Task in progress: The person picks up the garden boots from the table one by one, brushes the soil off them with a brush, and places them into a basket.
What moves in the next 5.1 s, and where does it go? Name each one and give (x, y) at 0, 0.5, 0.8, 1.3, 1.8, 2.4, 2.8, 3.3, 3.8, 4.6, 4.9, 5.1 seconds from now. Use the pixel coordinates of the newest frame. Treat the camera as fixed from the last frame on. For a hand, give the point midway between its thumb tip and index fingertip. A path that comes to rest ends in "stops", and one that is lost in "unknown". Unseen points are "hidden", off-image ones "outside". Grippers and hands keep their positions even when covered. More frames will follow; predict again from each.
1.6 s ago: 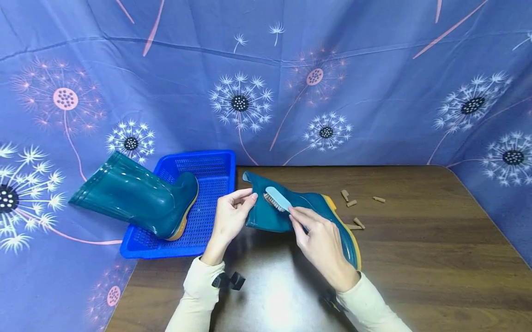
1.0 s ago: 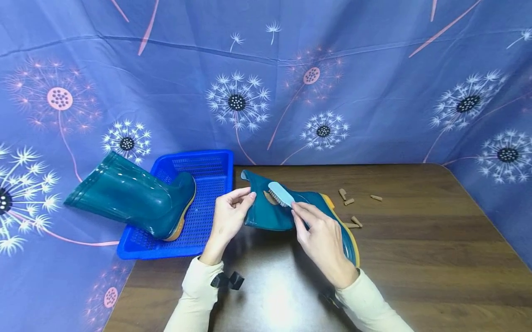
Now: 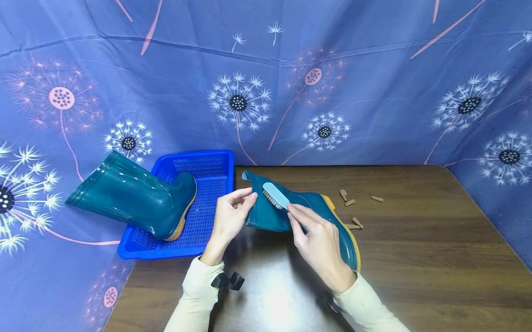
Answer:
light blue hand brush: (282, 200) (283, 202) (282, 202) (284, 204) (293, 205) (300, 205) (304, 209) (317, 205) (332, 204) (340, 204) (328, 204) (343, 209)
brown clump of soil: hidden hidden hidden (272, 202) (272, 201) (284, 200) (287, 203) (300, 202) (311, 200) (326, 198) (329, 200) (331, 202)
right hand: (294, 213) (294, 215) (295, 214) (295, 215) (302, 215) (308, 215) (312, 217) (322, 213) (338, 212) (350, 214) (344, 211) (355, 216)

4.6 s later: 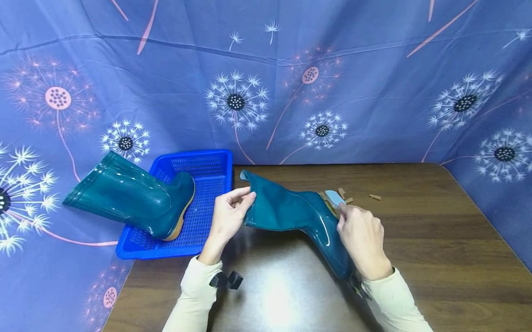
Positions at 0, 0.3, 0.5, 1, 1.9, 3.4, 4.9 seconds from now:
teal rubber boot with yellow sole: (296, 213) (297, 213) (297, 212) (289, 212) (275, 222) (289, 210) (284, 206)
light blue hand brush: (338, 202) (325, 203) (340, 208) (373, 196) (413, 210) (411, 211) (402, 212)
brown clump of soil: (323, 196) (326, 199) (328, 200) (333, 205) stops
left hand: (258, 194) (259, 194) (258, 193) (246, 188) (276, 165) (290, 164) (284, 167)
right hand: (348, 212) (342, 210) (352, 214) (389, 203) (432, 222) (431, 222) (423, 224)

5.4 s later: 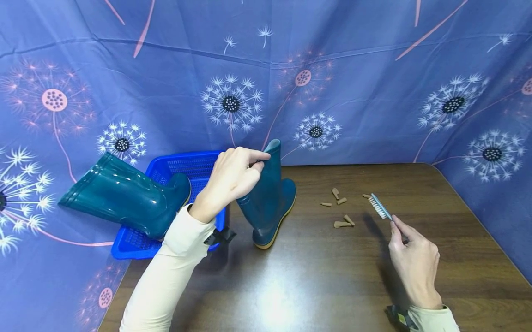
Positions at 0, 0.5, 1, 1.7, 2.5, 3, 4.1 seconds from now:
teal rubber boot with yellow sole: (267, 199) (251, 187) (226, 171) (182, 161) (173, 179) (178, 193) (177, 201)
light blue hand brush: (383, 210) (374, 207) (367, 205) (360, 207) (351, 212) (348, 215) (349, 216)
left hand: (269, 159) (248, 141) (215, 113) (159, 93) (149, 124) (158, 146) (160, 154)
right hand: (404, 222) (393, 217) (386, 214) (379, 216) (370, 222) (367, 225) (369, 226)

